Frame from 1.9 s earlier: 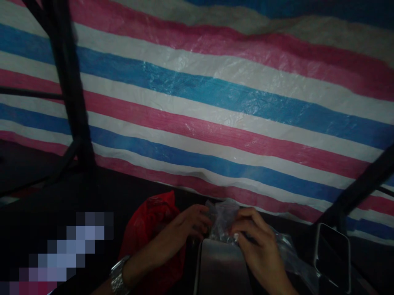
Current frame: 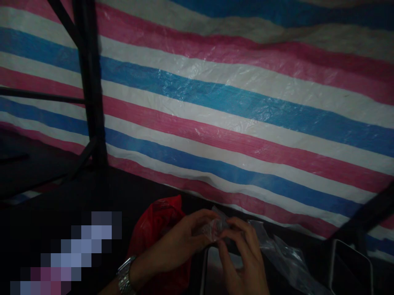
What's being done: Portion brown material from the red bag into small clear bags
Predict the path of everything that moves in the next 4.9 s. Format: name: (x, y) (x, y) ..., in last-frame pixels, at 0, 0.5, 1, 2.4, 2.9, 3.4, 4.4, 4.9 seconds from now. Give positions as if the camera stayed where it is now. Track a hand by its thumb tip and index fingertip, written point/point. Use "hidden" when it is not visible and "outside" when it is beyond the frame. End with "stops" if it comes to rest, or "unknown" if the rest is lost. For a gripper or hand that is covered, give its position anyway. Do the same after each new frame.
red plastic bag: (158, 236) (161, 244) (167, 251) (159, 259) (155, 262) (155, 269) stops
small clear zip bag: (215, 230) (125, 258) (124, 278) (110, 254) (121, 252) (135, 250) (164, 248) (126, 241)
left hand: (219, 237)/(225, 220) (134, 257)/(146, 245) (141, 287)/(134, 249) (127, 244)/(127, 233) (142, 240)/(145, 238) unknown
right hand: (224, 238)/(218, 235) (174, 271)/(169, 256) outside (164, 264)/(151, 254) (164, 264)/(153, 253) (167, 266)/(160, 248) (190, 250)/(160, 234) (184, 269)/(163, 256)

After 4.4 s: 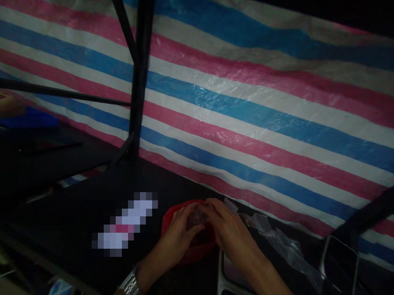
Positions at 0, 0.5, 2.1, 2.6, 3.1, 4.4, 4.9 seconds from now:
small clear zip bag: (196, 218) (173, 209) hidden (173, 259) (183, 246) (203, 226) (182, 261)
left hand: (201, 223)/(201, 205) (178, 207)/(179, 198) unknown
right hand: (216, 221)/(194, 208) (209, 235)/(192, 226) (203, 249)/(189, 233) (200, 253)/(187, 236) (208, 237)/(199, 223) (220, 227)/(202, 217) (207, 242)/(193, 235)

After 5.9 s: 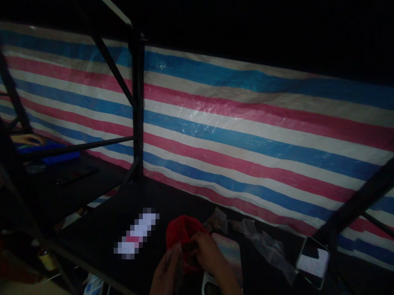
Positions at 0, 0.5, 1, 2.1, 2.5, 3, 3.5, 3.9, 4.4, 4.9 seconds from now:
small clear zip bag: (175, 257) (178, 252) (194, 237) (167, 242) (165, 245) (163, 244) (186, 232) (190, 232) (188, 232) (186, 231)
left hand: (180, 247)/(178, 247) (180, 255)/(177, 243) (199, 242)/(195, 229) (178, 234)/(171, 235) (170, 229)/(172, 236) (168, 230)/(169, 237) (184, 236)/(184, 224) (190, 237)/(190, 225) (188, 237)/(187, 225) (186, 237)/(184, 225)
right hand: (197, 257)/(186, 249) (200, 243)/(191, 235) (207, 239)/(191, 233) (193, 241)/(182, 235) (191, 246)/(182, 234) (189, 244)/(182, 234) (201, 229)/(193, 218) (203, 234)/(188, 224) (202, 231)/(188, 221) (202, 229)/(192, 217)

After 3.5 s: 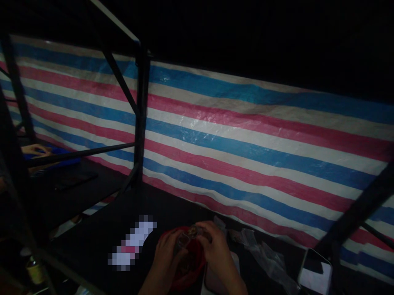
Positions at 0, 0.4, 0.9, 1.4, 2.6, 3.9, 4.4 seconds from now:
red plastic bag: (185, 261) (185, 261) (185, 261) (185, 261) (185, 261) (182, 254) (183, 249)
small clear zip bag: (183, 241) (188, 242) (186, 241) (184, 241) (192, 246) (226, 270) hidden
left hand: (182, 246)/(182, 233) (187, 247)/(188, 234) (186, 247)/(185, 234) (184, 247)/(182, 234) (187, 234)/(188, 235) (164, 246)/(165, 237) (160, 247)/(165, 235)
right hand: (199, 238)/(191, 227) (201, 243)/(186, 233) (200, 241)/(186, 230) (200, 238)/(190, 226) (203, 238)/(197, 240) (203, 251)/(199, 239) (210, 229)/(201, 220)

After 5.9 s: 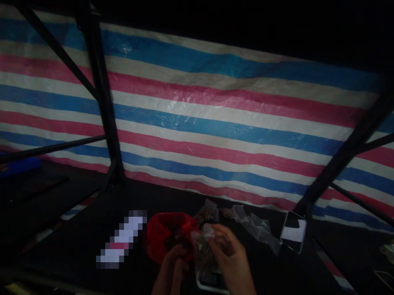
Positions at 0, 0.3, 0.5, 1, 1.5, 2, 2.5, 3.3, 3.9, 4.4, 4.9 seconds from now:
small clear zip bag: (204, 251) (177, 246) (179, 246) (176, 243) (188, 238) (217, 247) stops
right hand: (207, 238)/(209, 227) (182, 233)/(179, 225) (184, 231)/(182, 221) (184, 231)/(185, 220) (198, 229)/(197, 230) (235, 235)/(233, 233) (251, 253)/(246, 251) (226, 240)/(229, 234) (225, 238)/(227, 233) (254, 259)/(251, 255) (244, 261)/(238, 256)

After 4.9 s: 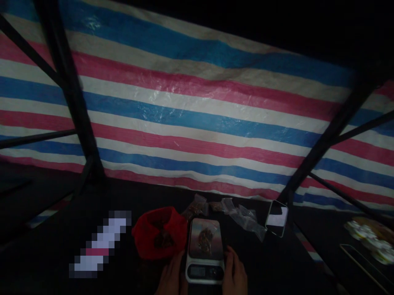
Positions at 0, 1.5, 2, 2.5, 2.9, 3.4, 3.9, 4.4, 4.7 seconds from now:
small clear zip bag: (206, 239) (209, 234) (202, 225) (197, 229) (197, 220) (198, 206) (198, 207) (198, 209) (196, 210)
left hand: (186, 272)/(188, 253) (185, 247)/(189, 235) (197, 219)/(201, 218) (193, 218)/(196, 219) (195, 209)/(197, 212) (199, 193)/(199, 195) (198, 198)/(200, 200) (197, 202)/(198, 203) (196, 202)/(197, 203)
right hand: (231, 250)/(227, 246) (217, 221)/(215, 227) (210, 220)/(207, 213) (206, 220)/(204, 211) (204, 211)/(204, 204) (201, 194)/(201, 188) (200, 197)/(206, 191) (200, 201)/(205, 192) (199, 203)/(202, 193)

